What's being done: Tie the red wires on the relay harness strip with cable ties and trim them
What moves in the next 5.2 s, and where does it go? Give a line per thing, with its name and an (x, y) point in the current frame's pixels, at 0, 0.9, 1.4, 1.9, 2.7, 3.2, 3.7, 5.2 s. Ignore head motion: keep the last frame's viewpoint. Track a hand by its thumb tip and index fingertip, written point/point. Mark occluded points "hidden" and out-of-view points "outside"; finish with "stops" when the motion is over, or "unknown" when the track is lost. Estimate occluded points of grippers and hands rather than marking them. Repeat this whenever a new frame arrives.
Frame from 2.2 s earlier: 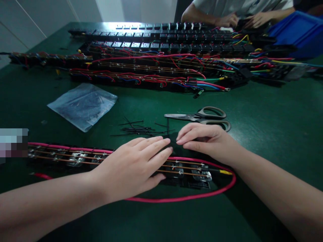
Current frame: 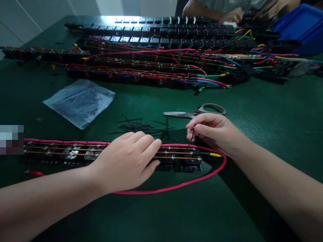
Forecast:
black cable tie: (192, 136) (186, 149) (181, 145) (177, 141) (179, 142) (183, 145) (185, 143) hidden
left hand: (157, 157)/(159, 145) (156, 157)/(158, 144) (172, 146)/(160, 151) (172, 142)/(175, 142) (169, 144)/(177, 142) (171, 149)/(183, 143) (174, 152)/(183, 143) (173, 153)/(184, 139)
right hand: (192, 127)/(189, 126) (189, 151)/(187, 149) (181, 161)/(179, 162) (183, 162)/(182, 165) (185, 157)/(182, 159) (187, 151)/(185, 150) (189, 147)/(186, 145) (185, 150)/(182, 145)

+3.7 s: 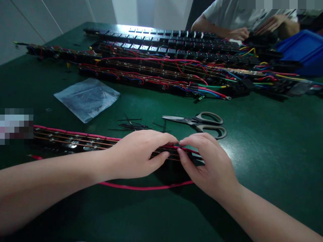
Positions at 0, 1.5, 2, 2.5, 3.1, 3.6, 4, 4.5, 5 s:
right hand: (182, 149)/(179, 146) (178, 152)/(176, 146) (179, 151)/(176, 147) (180, 151)/(176, 148) (178, 151)/(175, 148) (177, 152)/(174, 149) (178, 152)/(175, 149) (176, 153)/(175, 151) (175, 154)/(175, 152)

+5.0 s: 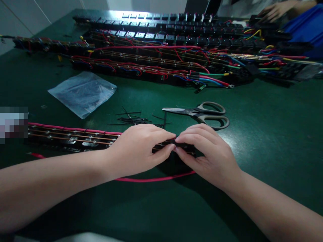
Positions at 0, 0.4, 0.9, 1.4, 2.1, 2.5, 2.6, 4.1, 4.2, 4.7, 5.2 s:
left hand: (172, 144)/(177, 138) (172, 144)/(176, 139) (173, 144)/(174, 143) (173, 145)/(175, 141) (173, 144)/(175, 141) (170, 143)/(174, 142) (168, 141)/(172, 142) (167, 149)/(174, 141) stops
right hand: (177, 145)/(176, 144) (178, 146)/(176, 144) (178, 145)/(175, 141) (180, 147)/(174, 142) (179, 145)/(175, 146) (182, 146)/(176, 148) (181, 149)/(176, 150) (177, 152)/(182, 161) (177, 153)/(180, 160) stops

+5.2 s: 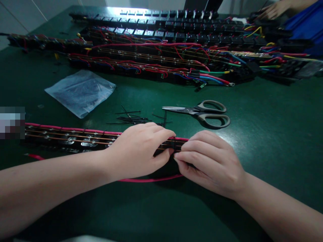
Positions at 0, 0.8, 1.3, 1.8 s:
right hand: (178, 155)/(180, 161) (180, 148)/(181, 151) (183, 147)/(184, 154) (183, 143)/(181, 148)

